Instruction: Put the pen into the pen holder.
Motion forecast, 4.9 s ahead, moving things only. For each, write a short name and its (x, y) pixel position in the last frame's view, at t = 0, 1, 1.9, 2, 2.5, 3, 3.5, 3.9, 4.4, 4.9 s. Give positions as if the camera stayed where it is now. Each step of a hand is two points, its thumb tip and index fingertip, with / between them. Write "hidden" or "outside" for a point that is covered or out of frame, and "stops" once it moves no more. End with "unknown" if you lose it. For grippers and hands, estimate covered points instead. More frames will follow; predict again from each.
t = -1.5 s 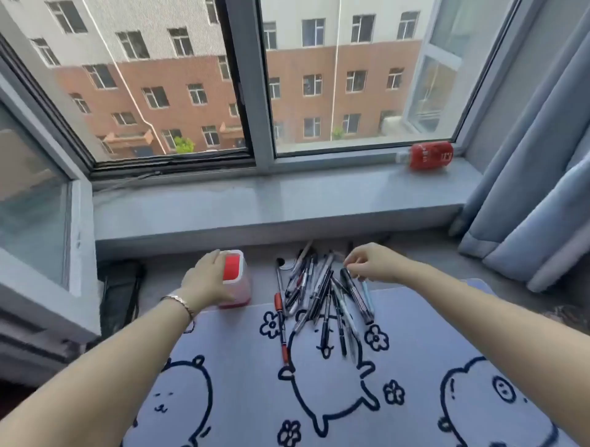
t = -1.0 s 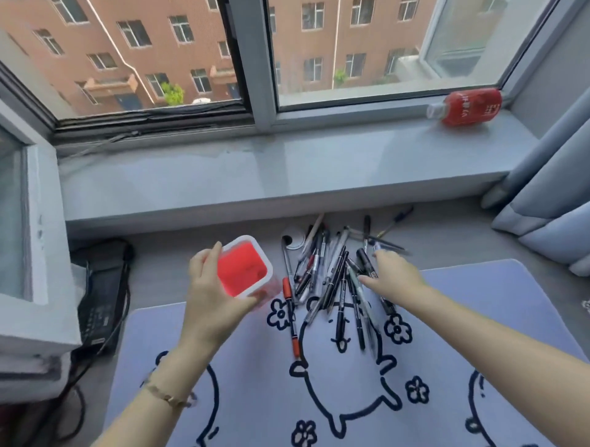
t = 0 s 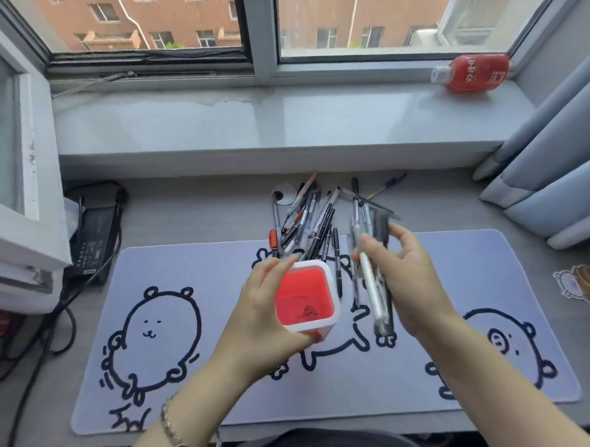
white and red pen holder: (306, 300) (311, 307) (278, 297) (277, 299) (279, 308) (309, 301) (356, 270) (380, 240) (375, 231) (371, 242)
black marker and clear pen bunch: (376, 272) (339, 269) (282, 281) (282, 283) (282, 292) (308, 298) (367, 252) (391, 226) (385, 219) (383, 228)
white pens: hidden hidden (362, 223) (366, 217) (348, 232) (335, 280) (374, 265) (395, 239) (388, 231) (385, 241)
red-capped pen: (274, 241) (274, 241) (274, 241) (274, 241) (274, 241) (274, 241) (274, 241) (276, 264) (249, 228) (266, 150)
gray pen: (276, 214) (276, 214) (276, 214) (276, 214) (276, 214) (276, 214) (276, 214) (276, 214) (276, 214) (293, 194)
left hand: (324, 337)/(305, 256) (333, 334)/(298, 252) (296, 325)/(261, 252) (296, 328)/(260, 255) (296, 336)/(259, 261) (340, 326)/(295, 251) (368, 304)/(346, 217) (277, 230)/(269, 237) (268, 199)/(261, 196) (267, 140)/(266, 120)
right hand: (357, 235)/(361, 226) (338, 258)/(350, 210) (364, 233)/(368, 231) (367, 230)/(369, 228) (349, 244)/(356, 243) (317, 288)/(326, 243) (344, 314)/(356, 232) (371, 273)/(383, 218) (362, 257)/(376, 211) (357, 273)/(375, 216)

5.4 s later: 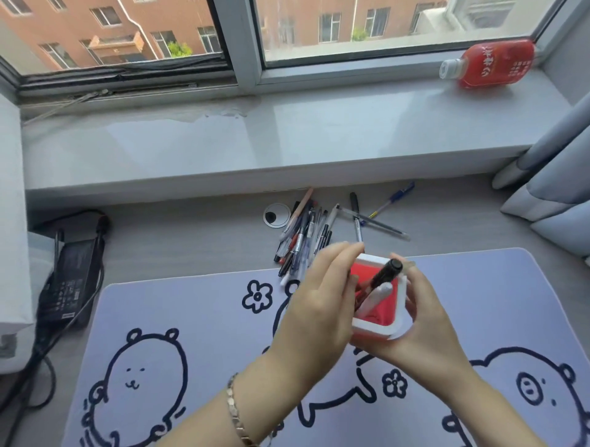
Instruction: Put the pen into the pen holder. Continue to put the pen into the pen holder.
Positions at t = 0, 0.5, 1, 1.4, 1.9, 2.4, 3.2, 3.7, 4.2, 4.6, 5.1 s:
white and red pen holder: (379, 300) (404, 289) (404, 308) (375, 340) (374, 359) (413, 328) (396, 349) (387, 370) (384, 376) (407, 366) (429, 325)
black marker and clear pen bunch: (383, 277) (399, 258) (396, 279) (360, 306) (361, 315) (410, 288) (390, 309) (379, 328) (366, 329) (402, 319) (430, 286)
white pens: (374, 300) (407, 270) (407, 292) (375, 320) (384, 346) (429, 313) (410, 333) (403, 353) (388, 362) (424, 347) (450, 310)
red-capped pen: (312, 222) (382, 264) (380, 286) (342, 316) (338, 309) (389, 287) (369, 312) (357, 335) (369, 328) (378, 322) (409, 282)
gray pen: (333, 236) (388, 236) (384, 257) (387, 260) (391, 263) (395, 267) (373, 289) hidden hidden hidden hidden
dark blue-gray pen: hidden (309, 227) (291, 251) (329, 346) (355, 367) (385, 319) (370, 344) (361, 366) hidden hidden hidden
black and white pen pair: hidden hidden hidden hidden (294, 279) (296, 252) (262, 303) (269, 331) (361, 388) (383, 358) (407, 318)
left hand: (353, 270)/(362, 245) (314, 240)/(301, 233) (295, 264)/(299, 255) (316, 347)/(328, 347) (341, 321)/(341, 280) (287, 270)/(282, 254) (228, 325)/(242, 315) (222, 329)/(230, 338) (340, 358)/(344, 314) (364, 326)/(377, 282) (290, 261)/(292, 249)
right hand: (346, 347)/(372, 261) (380, 325)/(411, 254) (379, 352)/(408, 279) (353, 387)/(376, 292) (338, 406)/(370, 307) (389, 368)/(415, 288) (370, 392)/(399, 307) (370, 424)/(392, 315) (349, 432)/(376, 331) (376, 411)/(417, 315) (397, 357)/(442, 288)

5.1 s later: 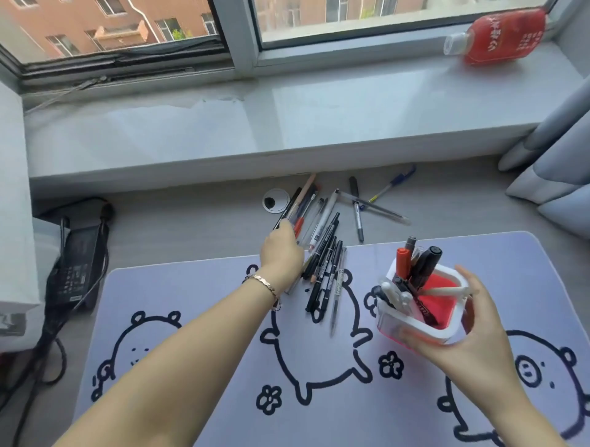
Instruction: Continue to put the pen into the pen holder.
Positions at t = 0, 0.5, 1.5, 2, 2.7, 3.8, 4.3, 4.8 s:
white and red pen holder: (422, 306) (414, 294) (399, 318) (406, 313) (374, 327) (419, 325) (401, 327) (375, 342)
black marker and clear pen bunch: (425, 267) (415, 257) (396, 281) (404, 276) (367, 294) (415, 281) (396, 286) (358, 294)
white pens: (444, 291) (435, 279) (418, 300) (426, 297) hidden hidden hidden hidden
red-capped pen: (403, 264) (393, 255) (376, 278) (383, 274) (347, 294) (393, 279) (375, 284) (362, 289)
black and white pen pair: (400, 300) (392, 290) (375, 313) (381, 308) (357, 342) hidden hidden hidden
translucent white pen: (311, 224) (306, 221) (296, 215) (302, 206) (331, 308) (405, 293) (389, 298) hidden
clear pen with brown cap: (301, 273) (301, 273) (301, 273) (301, 273) (301, 273) (309, 255) (267, 266) (353, 326)
slim black pen: hidden hidden (322, 245) (322, 245) (322, 245) (323, 240) (300, 266) (347, 352)
left hand: (288, 246)/(290, 234) (276, 257)/(278, 255) (278, 238)/(279, 244) (289, 229)/(287, 239) (292, 305)/(259, 329) (310, 263)/(299, 265) (264, 291)/(277, 297) (312, 322)/(324, 313)
right hand: (390, 338)/(437, 269) (381, 330)/(429, 257) (375, 350)/(415, 277) (385, 344)/(423, 272) (367, 366)/(386, 289) (388, 352)/(428, 288) (379, 360)/(409, 289) (354, 377)/(374, 307)

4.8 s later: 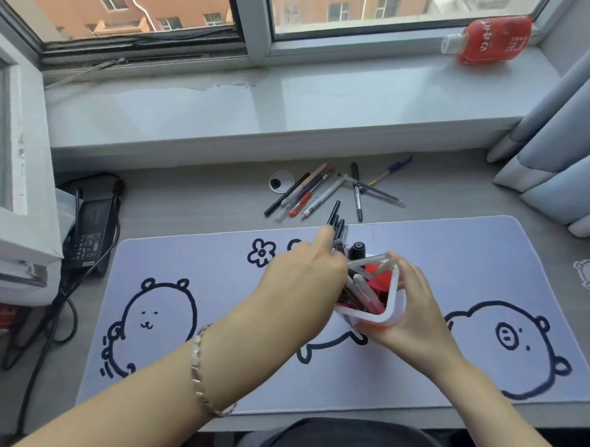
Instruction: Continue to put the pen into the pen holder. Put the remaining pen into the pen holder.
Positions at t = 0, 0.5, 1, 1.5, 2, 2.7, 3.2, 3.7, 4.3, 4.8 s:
white and red pen holder: (372, 294) (377, 295) (385, 296) (413, 281) (402, 286) (375, 304) (391, 309) (426, 292) (390, 293) (373, 309)
black marker and clear pen bunch: (358, 253) (369, 252) (368, 251) hidden hidden hidden hidden (427, 251) (385, 255) hidden
red-capped pen: (361, 251) (349, 255) (373, 246) (396, 238) (382, 250) (345, 264) (378, 258) (407, 252) (365, 258) hidden
clear pen with brown cap: (355, 267) (312, 248) hidden hidden hidden hidden hidden hidden hidden hidden
black pen pair: (334, 214) (334, 214) (334, 214) (334, 214) (307, 225) hidden (412, 296) (435, 266) (394, 267) hidden
black gel pen: hidden hidden hidden (336, 246) (336, 246) (336, 246) (336, 246) (338, 239) (269, 209) (358, 246)
clear gel pen: (341, 250) (341, 250) (341, 250) (341, 250) (341, 250) (341, 250) (341, 250) (344, 244) (283, 206) (367, 257)
left hand: (319, 268)/(329, 263) (308, 233)/(298, 216) (371, 276)/(353, 227) (325, 240)/(314, 223) (275, 269)/(280, 259) (327, 289)/(322, 294) (381, 306)/(381, 255) (344, 255)/(326, 243) (297, 209)/(297, 190) (372, 265)/(376, 233)
right hand: (352, 326)/(371, 263) (362, 331)/(383, 259) (352, 329)/(381, 258) (388, 301)/(427, 241) (380, 312)/(413, 253) (350, 336)/(379, 264) (350, 337)/(375, 269) (398, 315)/(436, 257) (370, 330)/(397, 258) (342, 341)/(362, 263)

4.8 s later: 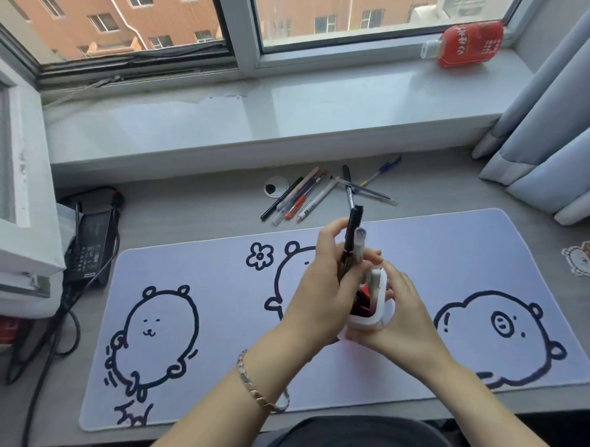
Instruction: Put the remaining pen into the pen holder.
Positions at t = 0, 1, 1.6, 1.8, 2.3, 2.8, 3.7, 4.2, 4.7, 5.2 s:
white and red pen holder: (370, 300) (368, 298) (360, 305) (375, 304) (371, 289) (317, 244) (305, 271) (310, 276) (297, 293) (311, 291)
red-capped pen: hidden hidden (329, 278) (333, 270) (345, 246) (292, 225) (282, 251) (289, 250) (268, 266) (285, 264)
clear gel pen: (359, 247) (375, 225) (359, 240) hidden hidden hidden hidden hidden hidden hidden
black-capped pen: (348, 184) (348, 184) (348, 184) (348, 184) (348, 184) (348, 184) (379, 197) (332, 254) (313, 260) (333, 262)
clear gray pen: (367, 191) (367, 191) (367, 191) (367, 191) (367, 191) (367, 191) (406, 230) (412, 250) (417, 266) (424, 251)
left hand: (365, 256)/(366, 225) (348, 277)/(357, 264) (363, 209)/(371, 191) (362, 267)/(370, 255) (374, 297)/(347, 190) (338, 269)/(316, 214) (329, 293)/(305, 240) (342, 300)/(311, 241) (314, 314)/(291, 261) (337, 320)/(307, 256)
right hand: (341, 333)/(357, 257) (352, 335)/(367, 263) (350, 344)/(364, 265) (350, 338)/(368, 269) (350, 320)/(369, 252) (364, 233)/(354, 189) (385, 184)/(376, 177) (329, 264)/(317, 236) (400, 245)/(396, 232) (384, 237)/(365, 265)

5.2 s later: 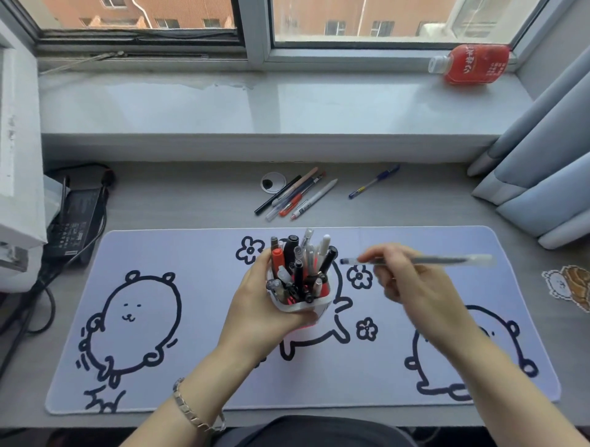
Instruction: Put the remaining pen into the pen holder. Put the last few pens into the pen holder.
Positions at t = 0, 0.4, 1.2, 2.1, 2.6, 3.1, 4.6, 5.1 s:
white and red pen holder: (301, 289) (314, 297) (299, 242) (265, 237) (268, 268) (284, 280) (286, 273) (271, 263)
red-capped pen: (277, 260) (291, 270) (281, 217) (242, 213) (243, 243) (259, 254) (259, 247) (248, 239)
black-capped pen: (325, 263) (335, 276) (313, 224) hidden hidden hidden hidden hidden
clear gray pen: (417, 260) (361, 263) (325, 231) (287, 229) (295, 250) hidden hidden hidden
blue pen: (374, 182) (374, 182) (368, 184) (353, 194) (381, 207) (340, 250) (312, 228) (286, 249)
white pen with pink tip: (314, 199) (314, 199) (314, 199) (323, 208) (354, 192) (305, 258) (297, 260) (283, 256)
left hand: (324, 320)/(301, 254) (334, 332)/(317, 267) (318, 264)/(300, 210) (283, 260)/(259, 206) (288, 292)/(260, 235) (303, 304)/(278, 250) (311, 294)/(280, 244) (301, 280)/(265, 233)
right hand: (380, 242)/(358, 268) (356, 247)/(390, 206) (374, 169)/(389, 166) (345, 222)/(336, 213) (346, 209)/(373, 179) (305, 257)/(321, 234) (303, 240)/(311, 194) (289, 254)/(289, 241)

